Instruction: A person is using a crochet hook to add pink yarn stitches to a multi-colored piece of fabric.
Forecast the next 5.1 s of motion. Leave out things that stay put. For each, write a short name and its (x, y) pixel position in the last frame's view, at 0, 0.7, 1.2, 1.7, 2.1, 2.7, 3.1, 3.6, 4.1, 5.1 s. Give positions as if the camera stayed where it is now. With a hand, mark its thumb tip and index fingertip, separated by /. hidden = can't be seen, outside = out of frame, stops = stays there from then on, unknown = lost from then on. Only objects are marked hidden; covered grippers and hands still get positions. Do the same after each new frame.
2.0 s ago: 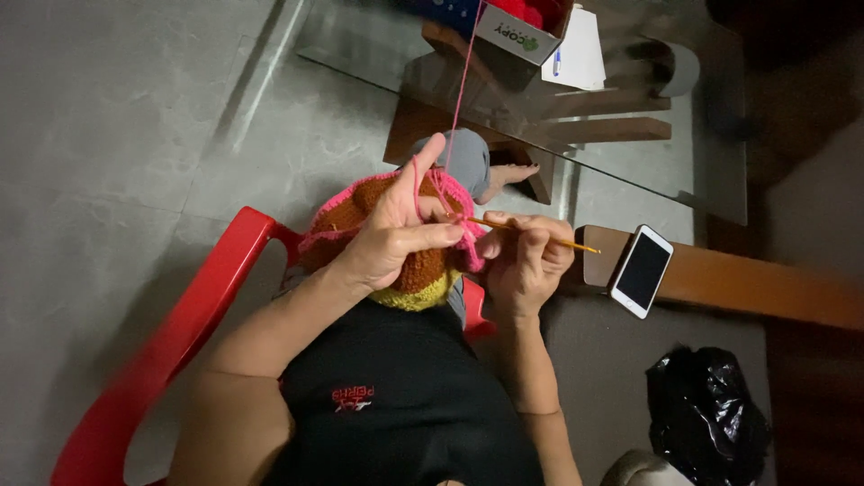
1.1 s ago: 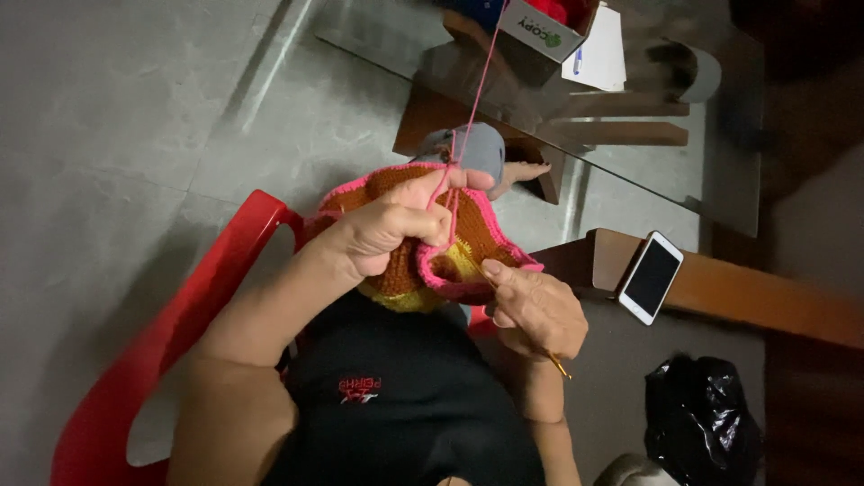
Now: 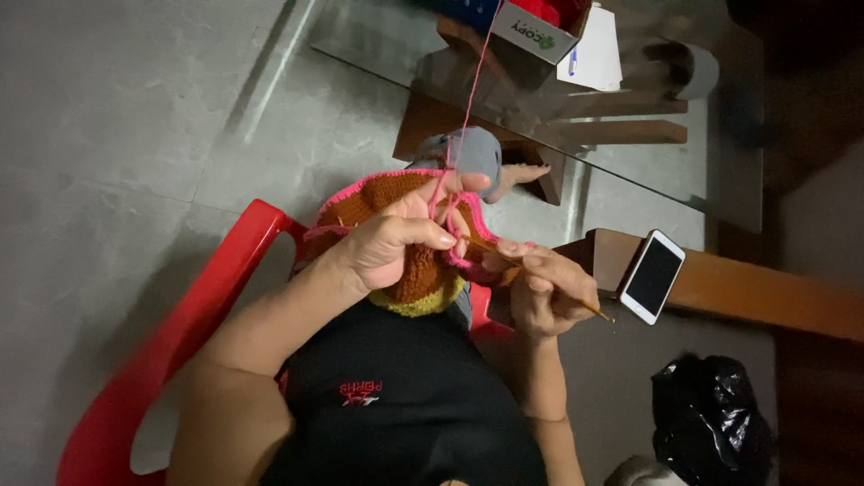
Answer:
orange crochet hook: (535, 277) (533, 253) (531, 240) (530, 251) (524, 297) (495, 267) (486, 247) (489, 250) (510, 251) (525, 244)
left hand: (452, 243)/(481, 180) (448, 239)/(478, 194) (447, 250)/(475, 195) (448, 250)/(469, 209) (450, 306)/(468, 285) (464, 221)/(419, 120) (468, 231)/(413, 128) (454, 211)/(410, 117) (453, 218)/(408, 121) (464, 234)/(460, 149)
right hand: (530, 274)/(524, 263) (552, 253)/(548, 256) (543, 235)/(532, 237) (540, 244)/(535, 249) (523, 300)/(511, 305) (473, 255)/(475, 258) (469, 241)/(473, 242) (492, 279)/(470, 246) (485, 243)/(492, 235) (544, 238)/(540, 247)

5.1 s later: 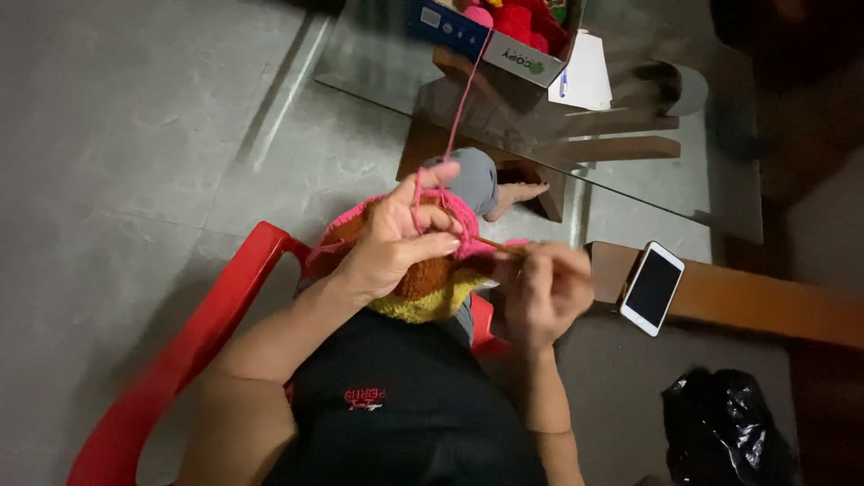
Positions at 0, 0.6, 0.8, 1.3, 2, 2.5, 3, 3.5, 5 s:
orange crochet hook: (520, 254) (513, 236) (506, 231) (514, 272) (511, 267) (509, 271) (525, 235) (509, 252) (517, 226)
pink yarn strand: (459, 115) (461, 118) (461, 119) (459, 118) (467, 129) (452, 121) (469, 129) (463, 121) (458, 145)
left hand: (461, 245)/(455, 166) (458, 245)/(449, 170) (463, 248)/(454, 176) (453, 233)/(445, 172) (471, 247)/(403, 155) (466, 240)/(415, 148) (468, 269)/(468, 179) (460, 241)/(444, 161) (458, 302)/(482, 214)
right hand: (538, 247)/(535, 256) (526, 227)/(514, 231) (520, 222)/(511, 226) (485, 258)/(496, 254) (478, 250)/(486, 234) (482, 246)/(487, 240) (531, 221)/(525, 240) (503, 246)/(500, 252) (494, 227)/(493, 233)

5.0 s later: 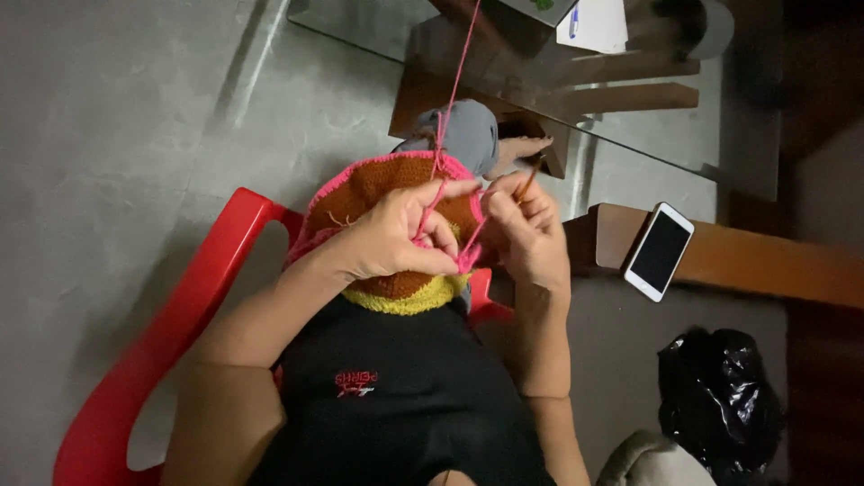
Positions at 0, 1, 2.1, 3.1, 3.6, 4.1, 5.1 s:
orange crochet hook: (518, 192) (498, 196) (484, 236) (529, 226) (539, 230) (534, 230) (515, 235)
pink yarn strand: (452, 100) (451, 72) (456, 63) (463, 83) (458, 79) (459, 80) (433, 75)
left hand: (454, 277)/(480, 179) (437, 220)/(374, 102) (447, 223)/(428, 118) (456, 221)/(460, 200) (450, 215)/(454, 193) (449, 211)/(453, 197) (426, 209)/(436, 165)
right hand: (493, 193)/(492, 199) (461, 212)/(459, 201) (463, 211)/(458, 206) (502, 221)/(505, 231) (553, 216)/(505, 217) (534, 214)/(495, 214) (481, 217)/(479, 210)

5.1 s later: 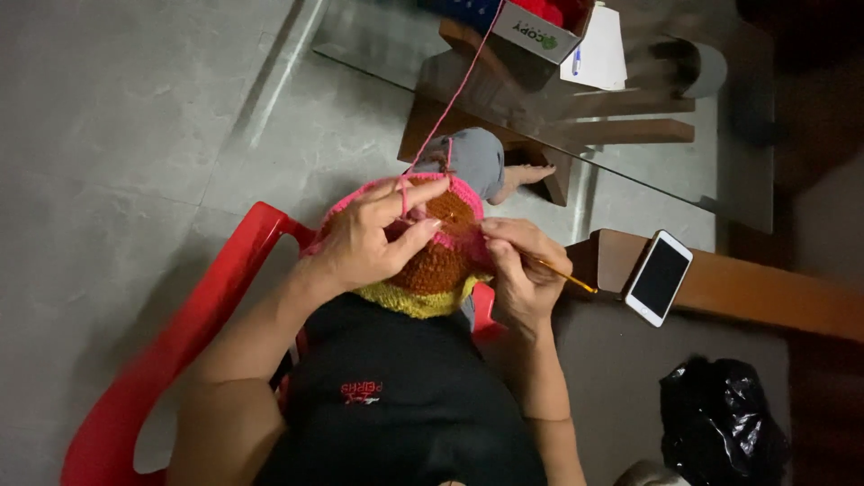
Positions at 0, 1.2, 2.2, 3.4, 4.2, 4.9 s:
orange crochet hook: (521, 254) (488, 247) (512, 238) (507, 284) (508, 233) (515, 263)
pink yarn strand: (450, 105) (466, 100) (460, 106) (459, 101) (455, 108) (466, 94)
left hand: (437, 227)/(448, 186) (461, 237)/(432, 136) (449, 256)/(448, 164) (445, 246)/(452, 178) (447, 243)/(450, 168) (458, 248)/(464, 185)
right hand: (489, 236)/(487, 230) (472, 222)/(466, 207) (499, 229)/(478, 233) (486, 282)/(464, 252) (500, 223)/(485, 223) (503, 258)/(493, 243)

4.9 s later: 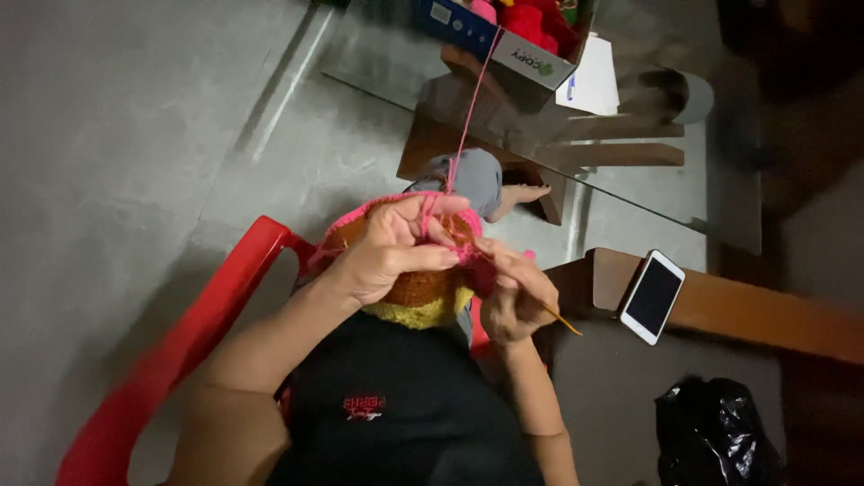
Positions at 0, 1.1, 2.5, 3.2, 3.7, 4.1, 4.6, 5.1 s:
orange crochet hook: (516, 278) (524, 262) (538, 274) (537, 279) (548, 285) (524, 290) (526, 260) (541, 269)
brown, yellow and pink crocheted piece: (410, 261) (420, 264) (406, 268) (404, 269) (402, 270) (402, 268) (397, 271) (394, 270)
pink yarn strand: (470, 116) (487, 116) (473, 129) (471, 127) (470, 129) (473, 128) (466, 131) (461, 131)
left hand: (460, 262)/(467, 201) (459, 285)/(484, 193) (476, 278)/(482, 207) (476, 276)/(481, 199) (466, 278)/(483, 210) (485, 272)/(485, 194) (482, 282)/(488, 204) (477, 283)/(483, 203)
right hand: (504, 273)/(494, 258) (518, 252)/(503, 252) (537, 268)/(522, 264) (537, 276)/(519, 269) (558, 288)/(533, 276) (498, 286)/(494, 268) (541, 261)/(516, 250) (550, 268)/(526, 258)

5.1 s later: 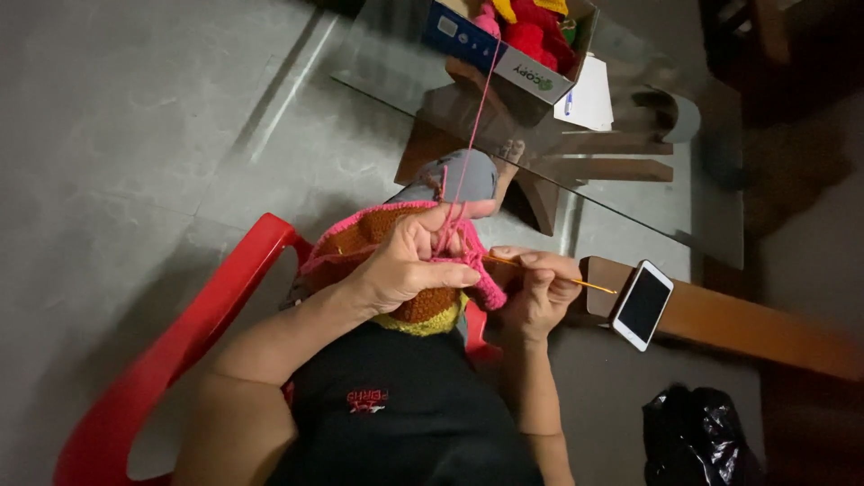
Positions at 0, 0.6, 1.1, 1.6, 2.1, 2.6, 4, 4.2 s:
orange crochet hook: (543, 273) (554, 278) (547, 278) (531, 266) (542, 266) (537, 304) (547, 276) (548, 279)
pink yarn strand: (473, 138) (474, 137) (472, 121) (477, 130) (477, 126) (469, 122) (461, 133) (455, 137)
left hand: (484, 283)/(491, 207) (481, 279)/(490, 204) (474, 243)/(472, 192) (478, 261)/(481, 204) (467, 251)/(470, 216) (458, 250)/(468, 229) (481, 278)/(493, 205) (465, 273)/(484, 209)
right hand: (553, 272)/(529, 263) (569, 276)/(543, 269) (558, 280)/(539, 265) (551, 268)/(527, 259) (556, 265)/(532, 256) (518, 301)/(505, 291) (548, 270)/(532, 265) (545, 272)/(532, 274)

